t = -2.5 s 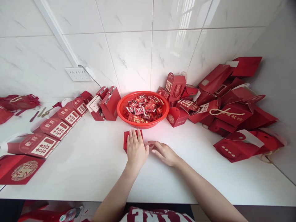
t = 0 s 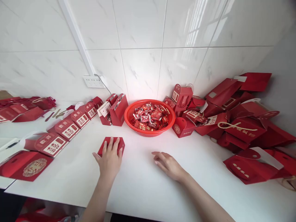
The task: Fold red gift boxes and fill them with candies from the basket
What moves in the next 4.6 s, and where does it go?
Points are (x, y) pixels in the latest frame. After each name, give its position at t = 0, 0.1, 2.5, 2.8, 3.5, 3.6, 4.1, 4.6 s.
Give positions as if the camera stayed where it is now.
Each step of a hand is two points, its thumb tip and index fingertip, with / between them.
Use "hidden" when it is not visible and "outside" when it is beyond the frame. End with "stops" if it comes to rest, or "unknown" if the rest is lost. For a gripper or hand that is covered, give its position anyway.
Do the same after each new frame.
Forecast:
small closed red gift box: (111, 147) (102, 147) (103, 103) stops
red gift box with cord handle: (250, 166) (250, 166) (250, 166) (250, 166) (250, 166) (250, 166) (247, 160) (245, 160)
left hand: (119, 148)/(119, 139) (109, 146)/(108, 138) (110, 103)/(108, 101) unknown
right hand: (157, 162)/(153, 155) (157, 162)/(153, 155) (153, 154)/(149, 152) (153, 153)/(150, 151) (157, 151)/(155, 152) (159, 149)/(156, 149) (265, 161)/(264, 156) (265, 165)/(271, 161)

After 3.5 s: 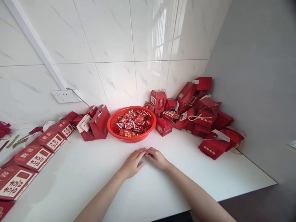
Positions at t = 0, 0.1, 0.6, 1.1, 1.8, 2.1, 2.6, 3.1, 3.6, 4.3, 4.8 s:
red gift box with cord handle: (214, 145) (214, 145) (215, 144) (214, 144) (180, 155) (151, 166) (145, 170) (143, 172) (143, 171) (146, 174) (140, 172)
left hand: (145, 164)/(148, 151) (146, 163)/(148, 150) (146, 159)/(147, 149) (146, 159)/(147, 149) (146, 157)/(149, 148) (145, 153)/(148, 142) (136, 151)/(140, 145) (134, 146)/(134, 145) (138, 154)/(143, 153) (136, 157)/(143, 149) (137, 154)/(142, 151)
right hand: (146, 155)/(145, 157) (148, 154)/(145, 155) (221, 140)/(219, 137) (223, 144)/(226, 140) (181, 154)/(180, 145) (160, 157)/(154, 150) (150, 161)/(147, 158) (154, 174)/(151, 173) (148, 170)/(148, 171) (155, 161)/(153, 161) (150, 157)/(155, 162)

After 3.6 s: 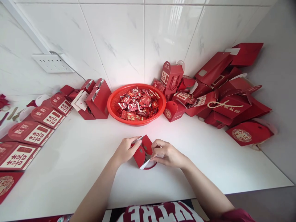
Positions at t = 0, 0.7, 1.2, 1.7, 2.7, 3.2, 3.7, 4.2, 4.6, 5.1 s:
red gift box with cord handle: (144, 153) (146, 157) (142, 156) (137, 155) (139, 158) (140, 156) stops
left hand: (140, 141)/(146, 140) (138, 143)/(146, 136) (140, 144)/(146, 140) (136, 155)/(138, 156) unknown
right hand: (152, 161)/(152, 161) (162, 154)/(158, 151) (154, 146)/(160, 151) (155, 147)/(159, 153) (146, 168)/(154, 173) (146, 168)/(152, 173) (143, 154)/(147, 160) (145, 155)/(146, 161) (143, 152)/(146, 160) (149, 155)/(150, 162)

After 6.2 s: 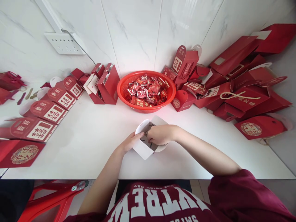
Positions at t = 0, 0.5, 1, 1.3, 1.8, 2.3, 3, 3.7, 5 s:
red gift box with cord handle: (148, 139) (150, 139) (153, 136) (154, 134) (149, 137) (152, 133) (154, 132) (158, 127) (155, 124)
left hand: (144, 133)/(146, 133) (145, 132)/(148, 129) (139, 138)/(142, 129) (152, 142)/(158, 136) (143, 126)/(145, 129) (155, 142)/(148, 120) (158, 142)/(138, 118) (159, 140)/(149, 111) (155, 136)/(151, 115)
right hand: (154, 141)/(154, 147) (153, 123)/(144, 123) (170, 130)/(164, 133) (164, 139)/(157, 136) (159, 141)/(157, 142) (159, 139)/(155, 135) (167, 127)/(158, 122) (168, 123)/(164, 112) (164, 123)/(162, 114)

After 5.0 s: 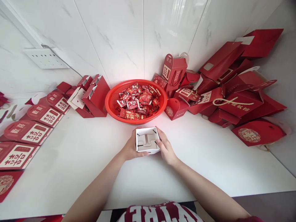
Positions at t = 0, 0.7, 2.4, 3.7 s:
dark red and white wrapped candy: hidden hidden (137, 110) (149, 106)
right hand: (157, 139)/(156, 127) (146, 116)/(142, 116) (140, 115)/(133, 111) (142, 109)/(142, 104)

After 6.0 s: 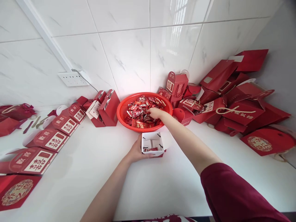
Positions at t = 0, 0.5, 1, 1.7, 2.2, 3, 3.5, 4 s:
red candy packet with round white label: (148, 114) (156, 107) (163, 117) (167, 116) (180, 119) (170, 146) (164, 150) (158, 135)
right hand: (146, 115)/(146, 113) (153, 104)/(149, 102) (162, 119)/(156, 116) (165, 121)/(165, 135) (173, 126)/(168, 136) (172, 131)/(159, 125) (171, 136)/(164, 133) (176, 133)/(176, 139)

